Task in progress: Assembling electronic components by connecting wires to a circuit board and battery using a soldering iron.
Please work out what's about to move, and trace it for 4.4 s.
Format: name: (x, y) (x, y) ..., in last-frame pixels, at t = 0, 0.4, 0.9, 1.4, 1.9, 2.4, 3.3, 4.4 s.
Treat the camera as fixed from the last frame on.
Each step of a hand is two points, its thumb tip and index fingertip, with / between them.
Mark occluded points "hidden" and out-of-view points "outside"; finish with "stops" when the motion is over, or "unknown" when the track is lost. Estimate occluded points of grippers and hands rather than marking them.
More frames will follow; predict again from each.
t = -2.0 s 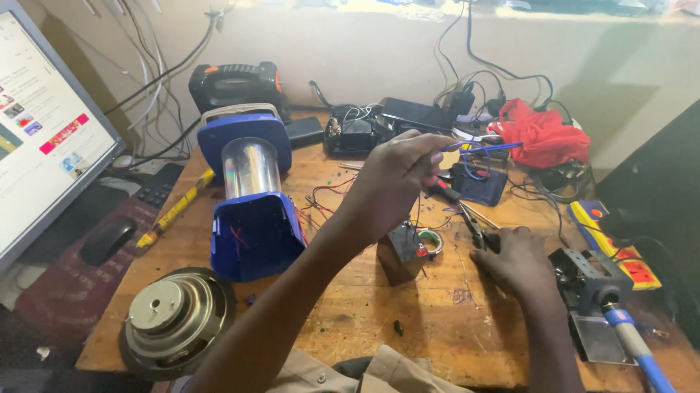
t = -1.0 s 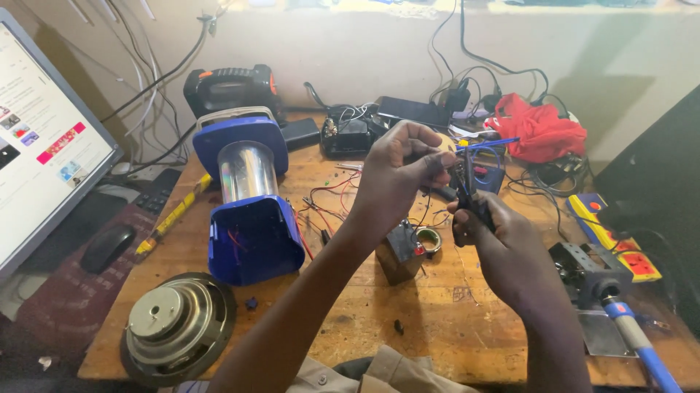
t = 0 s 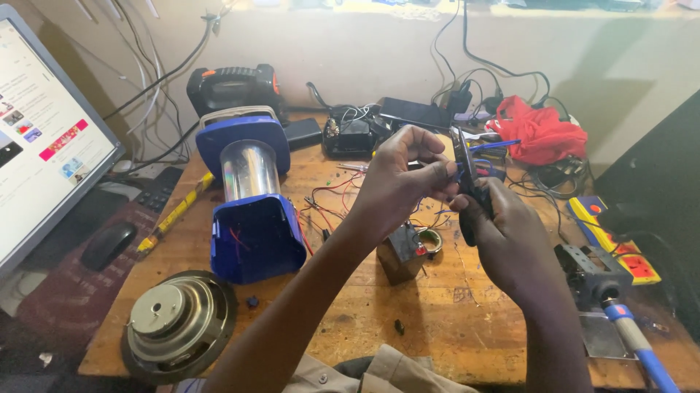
black-handled pliers: (466, 177) (465, 177) (467, 189) (469, 194) (467, 182) (465, 179) (465, 190) (478, 179)
thin blue battery wire: (430, 207) (434, 207) (442, 150) (445, 163) (447, 165) (448, 165) (449, 169) (473, 152)
left hand: (454, 165)/(442, 155) (451, 161)/(439, 153) (450, 161)/(424, 147) (460, 172)/(433, 151) (458, 172)/(434, 141) (452, 185)/(449, 149) (443, 175)/(436, 149) (465, 159)/(469, 137)
right hand: (456, 195)/(464, 216) (458, 202)/(463, 219) (455, 205)/(453, 221) (456, 205)/(454, 225) (447, 203)/(453, 206) (454, 202)/(457, 201) (453, 203)/(455, 196) (436, 192)/(443, 194)

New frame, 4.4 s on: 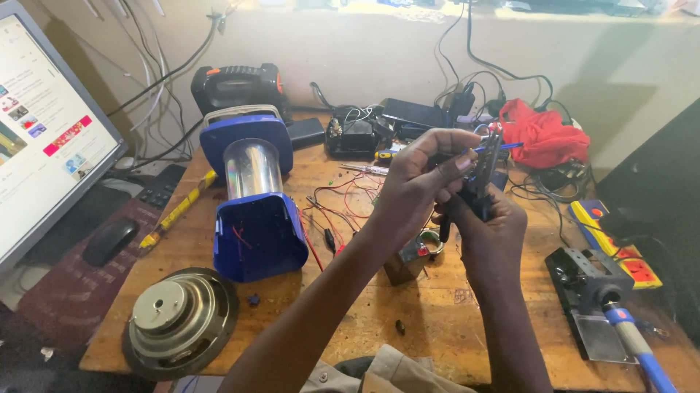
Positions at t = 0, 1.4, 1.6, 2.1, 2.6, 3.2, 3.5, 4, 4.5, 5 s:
black-handled pliers: (481, 180) (491, 191) (489, 184) (471, 181) (461, 189) (470, 219) (480, 241) (490, 272) stops
thin blue battery wire: (477, 153) (470, 153) (466, 155) (455, 164) (443, 162) (441, 209) (447, 210) (436, 205) (419, 183) (389, 231)
curled blue wire offcut: hidden hidden hidden hidden hidden (469, 263) (480, 265) (502, 270) (529, 276) (529, 276)
left hand: (469, 159)/(473, 138) (472, 172)/(455, 148) (472, 176)/(459, 149) (453, 177)/(452, 147) (452, 185)/(439, 165) (463, 183)/(451, 143) (467, 184)/(456, 143) (435, 178)/(437, 165) (419, 172)/(414, 151) (401, 166)/(402, 151)
right hand: (439, 192)/(446, 194) (471, 211)/(483, 235) (469, 197)/(478, 219) (448, 200)/(464, 207) (433, 210)/(439, 214) (460, 232)/(467, 215) (474, 258)/(485, 235) (481, 223)/(479, 208) (434, 179)/(425, 165) (410, 230)/(405, 200)

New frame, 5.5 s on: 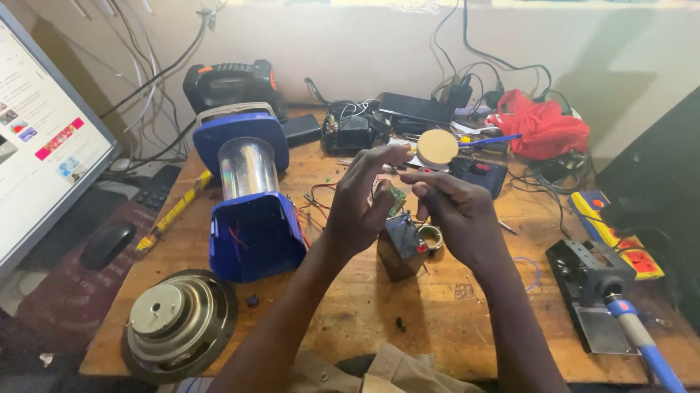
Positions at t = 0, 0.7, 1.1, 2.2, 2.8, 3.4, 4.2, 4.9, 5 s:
blue and grey soldering iron: (634, 330) (634, 330) (634, 330) (634, 330) (634, 330) (634, 330) (680, 329) (620, 325) (558, 303)
thin blue battery wire: (398, 175) (403, 210) (402, 225) (409, 230) (402, 232) (460, 261) (445, 244) (433, 230) (438, 233)
left hand: (383, 181)/(408, 150) (392, 192)/(389, 201) (403, 194)/(410, 206) (413, 188)/(418, 179) (397, 176)/(403, 177) (456, 253)/(458, 251) (442, 251)/(437, 255) (432, 238)/(434, 234) (433, 235)/(434, 229)
right hand: (417, 188)/(404, 180) (417, 190)/(394, 198) (412, 193)/(404, 210) (417, 186)/(418, 209) (475, 224)/(481, 210) (466, 296)/(460, 284) (673, 329)/(659, 319) (630, 329)/(585, 331) (547, 315)/(574, 310)

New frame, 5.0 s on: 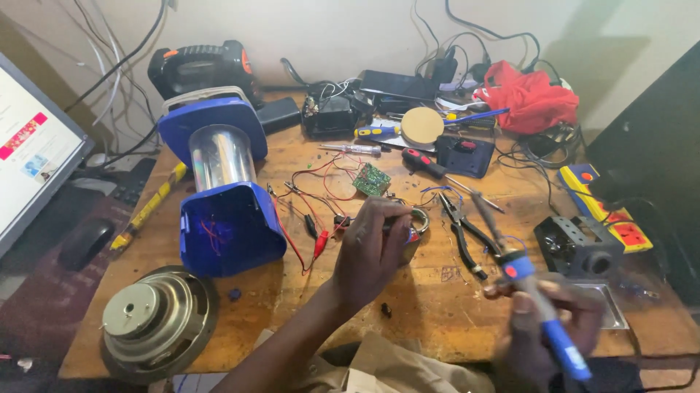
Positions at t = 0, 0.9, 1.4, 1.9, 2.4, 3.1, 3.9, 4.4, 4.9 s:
blue and grey soldering iron: (529, 289) (459, 285) (457, 284) (457, 285) (460, 290) (457, 291) (460, 293) (495, 293) (474, 297)
thin blue battery wire: (410, 218) (398, 225) (398, 226) (398, 226) (399, 229) stops
left hand: (405, 220)/(406, 214) (391, 200)/(391, 195) (393, 200)/(391, 196) (391, 200)/(390, 197) (394, 203)/(392, 203) (392, 201)/(393, 214) (394, 204)/(393, 203) stops
right hand: (525, 298)/(552, 291) (453, 282)/(472, 279) (452, 284)/(469, 278) (450, 285)/(470, 279) (456, 288)/(474, 284) (452, 289)/(469, 284) (452, 289)/(470, 284) (486, 289)/(511, 283) (471, 296)/(488, 291)

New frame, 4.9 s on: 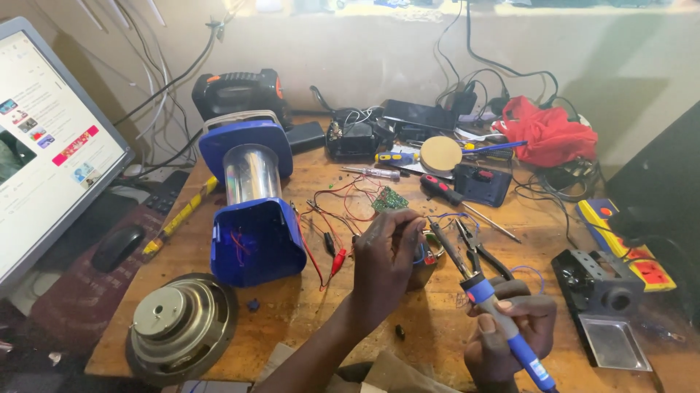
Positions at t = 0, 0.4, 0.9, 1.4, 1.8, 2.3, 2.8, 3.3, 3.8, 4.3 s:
blue and grey soldering iron: (492, 309) (495, 307) (520, 309) (538, 305) (531, 301) (498, 298) (495, 297) (496, 298) (500, 301) (505, 307)
thin blue battery wire: (421, 249) (422, 248) (421, 249) (397, 256) (400, 251) (420, 197) (420, 222) (420, 220) (422, 218) (426, 209)
left hand: (419, 223)/(420, 218) (418, 223)/(421, 218) (417, 226)/(416, 213) (369, 205)/(375, 227) (384, 225)/(386, 221) (414, 207)/(403, 186) (423, 215)/(401, 187) (423, 215)/(397, 190) (424, 216)/(400, 197) (420, 214)/(398, 197)
right hand: (489, 313)/(505, 310) (488, 311)/(509, 308) (511, 315)/(535, 311) (528, 308)/(555, 301) (522, 304)/(550, 298) (490, 304)/(511, 297) (485, 301)/(507, 294) (487, 303)/(506, 296) (493, 307)/(511, 298) (498, 314)/(518, 307)

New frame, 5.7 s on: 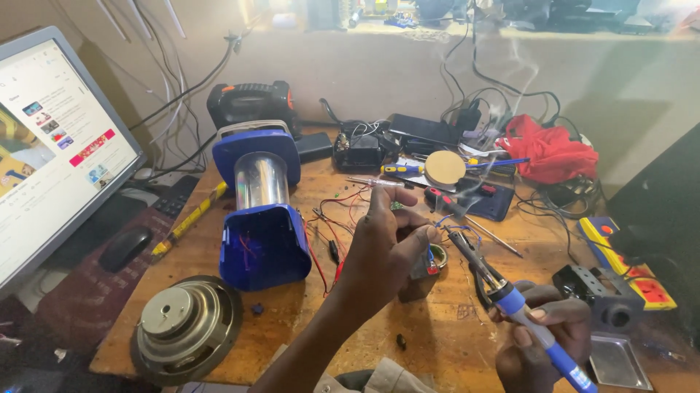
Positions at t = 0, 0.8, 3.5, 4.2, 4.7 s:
blue and grey soldering iron: (526, 320) (527, 319) outside (633, 339) (633, 345)
thin blue battery wire: (442, 221) (445, 225) (456, 218) (428, 216) (401, 264)
left hand: (434, 232)/(415, 210) (439, 238)/(413, 208) (451, 236)/(431, 206) (416, 224)/(415, 210) (342, 231)/(341, 199)
right hand: (518, 328)/(537, 319) (516, 325)/(536, 315) outside (618, 333)/(592, 340) (435, 237)/(427, 204)

